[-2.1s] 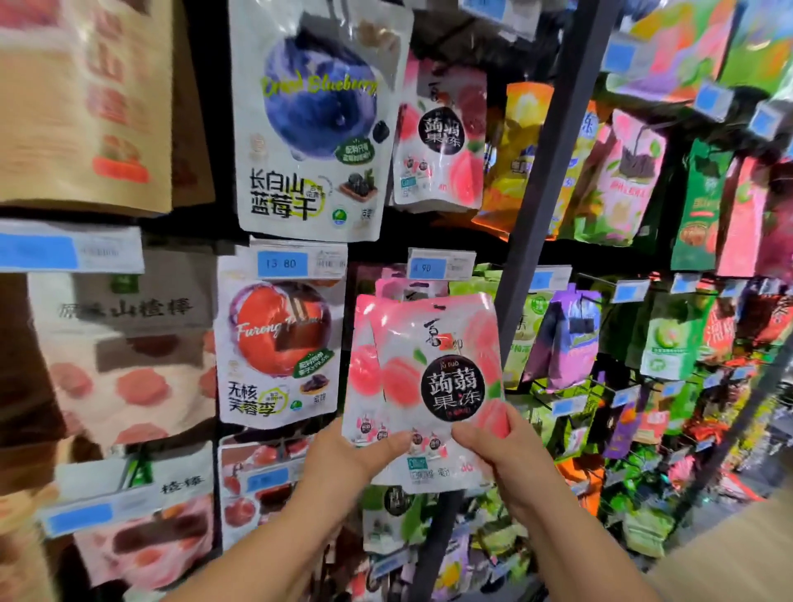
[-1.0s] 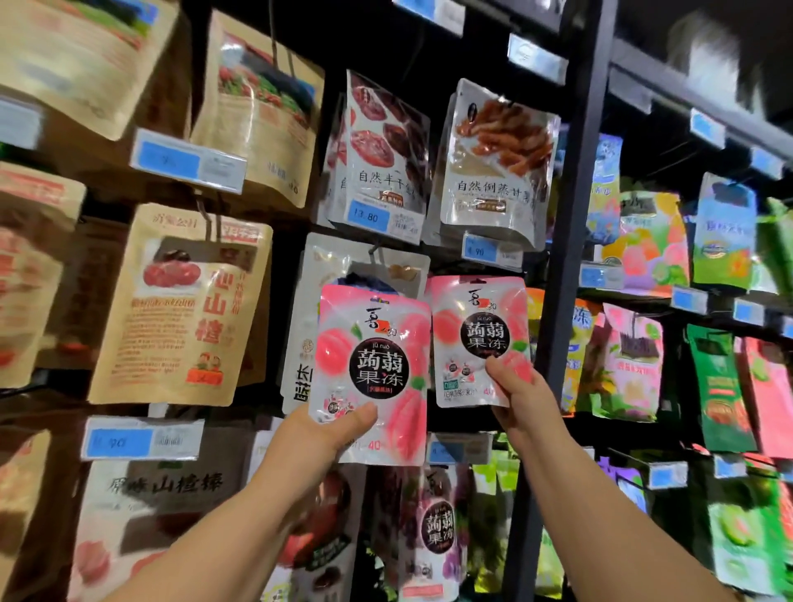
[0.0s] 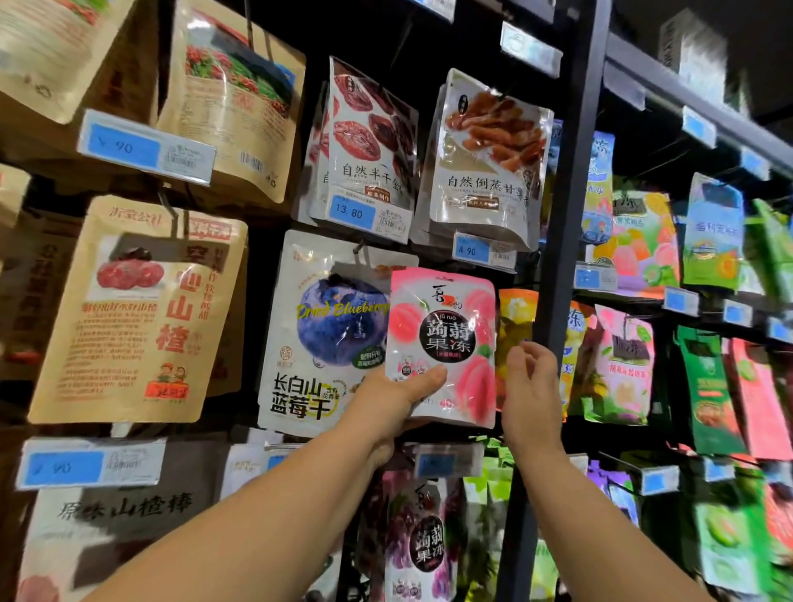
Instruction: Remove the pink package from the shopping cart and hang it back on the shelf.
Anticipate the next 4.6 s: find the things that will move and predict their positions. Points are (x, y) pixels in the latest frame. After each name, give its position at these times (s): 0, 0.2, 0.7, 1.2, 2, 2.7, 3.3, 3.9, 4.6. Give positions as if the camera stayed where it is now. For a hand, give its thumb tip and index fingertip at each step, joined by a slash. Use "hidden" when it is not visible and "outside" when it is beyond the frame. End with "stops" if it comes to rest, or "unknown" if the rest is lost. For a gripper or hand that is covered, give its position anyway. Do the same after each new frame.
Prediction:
pink peach jelly pouch: (442, 346) (461, 339) (465, 335) (449, 337) stops
left hand: (445, 378)/(439, 363) (467, 373)/(461, 365) (488, 341)/(461, 353) (459, 356)/(420, 353) (453, 417)/(414, 413) outside outside outside unknown
right hand: (512, 343)/(517, 340) (473, 365)/(505, 327) (482, 353)/(503, 317) (465, 358)/(481, 326) (513, 421)/(516, 403) outside outside outside unknown

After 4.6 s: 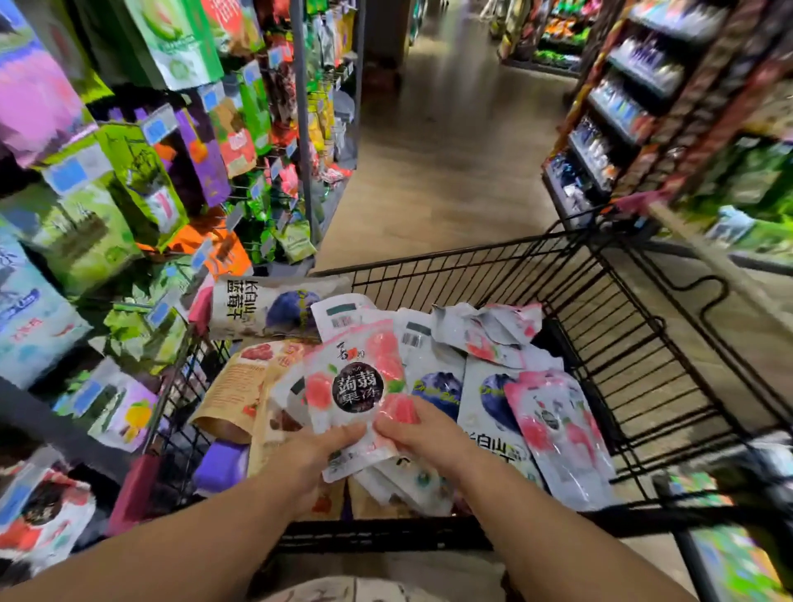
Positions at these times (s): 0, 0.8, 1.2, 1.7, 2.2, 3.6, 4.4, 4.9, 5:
pink peach jelly pouch: (358, 395) (410, 417) (397, 409) (291, 368) outside hidden hidden hidden hidden
pink peach jelly pouch: (558, 428) (553, 412) (500, 380) (415, 338) (228, 325) hidden hidden hidden hidden
left hand: (375, 430)/(371, 421) (397, 456)/(392, 432) (388, 447)/(384, 428) (343, 396)/(328, 377) (229, 380)/(215, 370) unknown
right hand: (374, 417)/(378, 416) (501, 443)/(541, 411) (509, 423)/(515, 390) (430, 367)/(422, 360) (264, 378)/(274, 342) unknown

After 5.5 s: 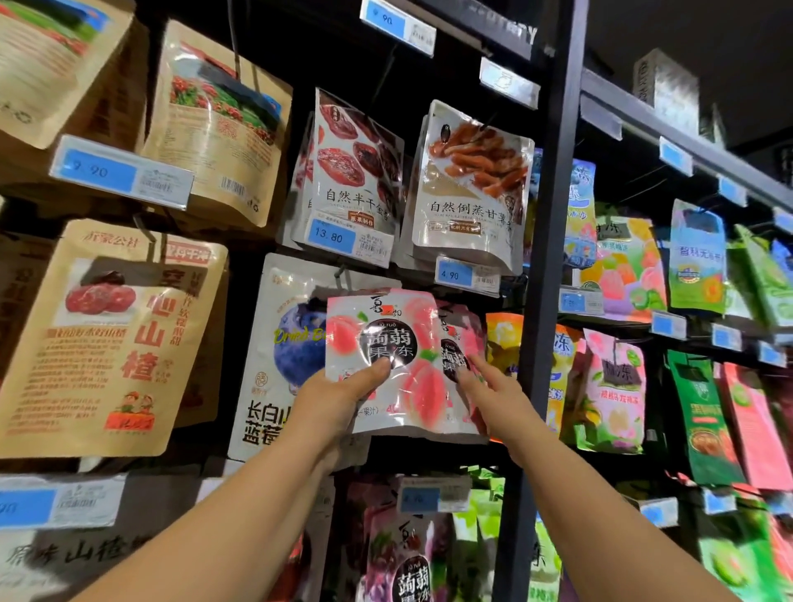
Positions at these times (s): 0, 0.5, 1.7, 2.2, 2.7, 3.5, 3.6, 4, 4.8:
pink peach jelly pouch: (385, 360) (446, 360) (454, 371) (441, 369) (424, 364) (431, 363) (430, 361) (438, 370) hidden
pink peach jelly pouch: (461, 360) (407, 313) (407, 313) (407, 313) (407, 313) hidden hidden hidden hidden
left hand: (389, 368)/(385, 364) (462, 354)/(442, 373) (451, 327)/(445, 299) (451, 346)/(428, 309) (429, 344)/(411, 308) (436, 377)/(406, 331) (439, 388)/(414, 344) (490, 501)/(474, 446) unknown
right hand: (454, 365)/(462, 349) (472, 365)/(482, 327) (482, 361)/(477, 343) (456, 355)/(458, 339) (447, 359)/(447, 356) (453, 371)/(459, 344) (454, 380)/(457, 352) (517, 489)/(498, 481) unknown

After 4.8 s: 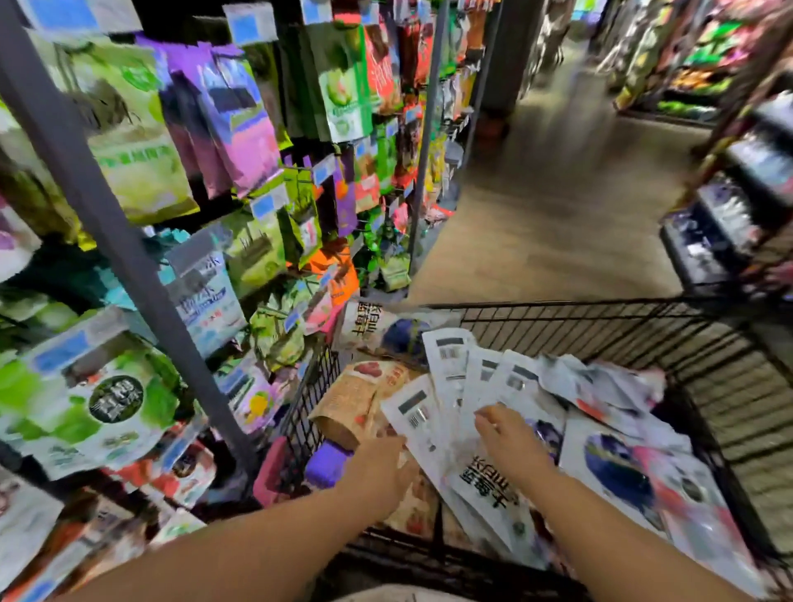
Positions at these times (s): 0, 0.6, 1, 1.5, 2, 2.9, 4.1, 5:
pink peach jelly pouch: (585, 395) (585, 395) (579, 369) (569, 371) (553, 400) (538, 380) (533, 440) (525, 445)
pink peach jelly pouch: (696, 511) (696, 511) (696, 511) (696, 511) (696, 511) (696, 511) (696, 454) (638, 433)
left hand: (418, 463)/(412, 443) (431, 476)/(421, 480) (434, 469)/(424, 470) (441, 465)/(425, 473) (448, 466)/(433, 471) (450, 462)/(433, 470) (525, 479)/(512, 446) (537, 486)/(495, 452)
right hand: (473, 415)/(470, 430) (560, 429)/(573, 410) (556, 367)/(572, 380) (562, 377)/(561, 373) (531, 434)/(529, 432) (541, 408)/(541, 377) (657, 445)/(679, 446) (627, 470)/(639, 447)

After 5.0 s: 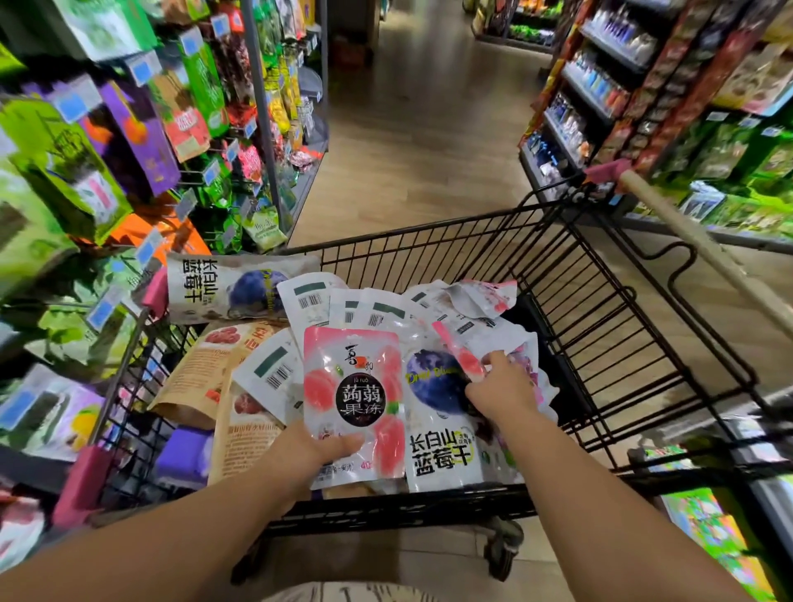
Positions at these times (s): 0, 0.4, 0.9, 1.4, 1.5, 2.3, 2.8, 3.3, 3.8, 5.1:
pink peach jelly pouch: (354, 403) (347, 413) (285, 370) (86, 315) (1, 303) hidden hidden hidden hidden hidden
pink peach jelly pouch: (468, 357) (491, 361) (386, 307) (143, 295) (50, 270) hidden hidden hidden hidden hidden
left hand: (375, 441)/(346, 411) (357, 452)/(350, 429) (313, 404)/(298, 391) (193, 348)/(189, 338) (138, 340)/(127, 316) unknown
right hand: (476, 389)/(486, 364) (498, 373)/(505, 356) (399, 322)/(413, 286) (247, 312)/(240, 267) (187, 296)/(188, 246) unknown

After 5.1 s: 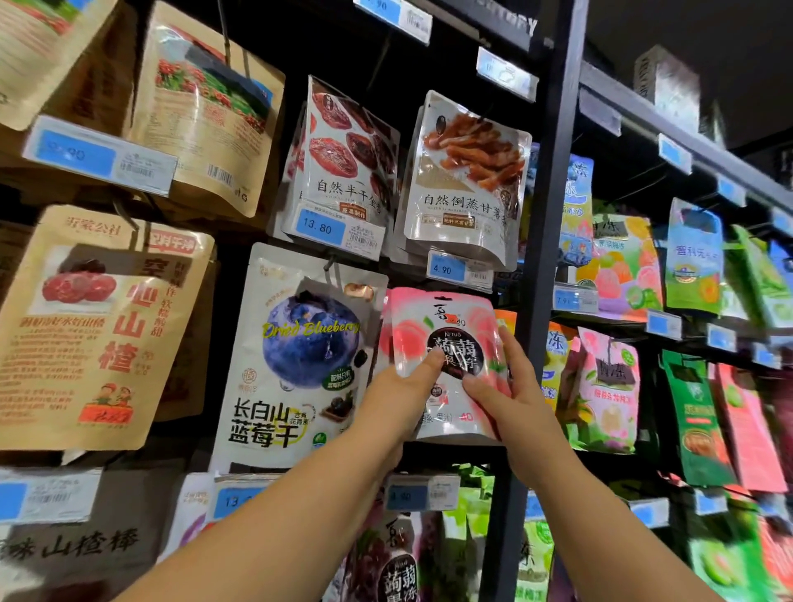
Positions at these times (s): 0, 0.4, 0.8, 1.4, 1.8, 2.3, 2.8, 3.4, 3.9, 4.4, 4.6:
pink peach jelly pouch: (446, 364) (448, 364) (443, 367) (423, 361) (423, 362) (434, 359) (436, 365) hidden hidden hidden hidden
left hand: (452, 341)/(431, 364) (438, 340)/(402, 301) (436, 343)/(429, 317) (414, 341)/(407, 316) (420, 348)/(400, 316) (436, 397)/(409, 353) outside unknown
right hand: (456, 376)/(492, 324) (462, 370)/(479, 330) (451, 372)/(468, 333) (427, 355)/(440, 329) (433, 361)/(451, 329) (462, 378)/(470, 345) outside unknown

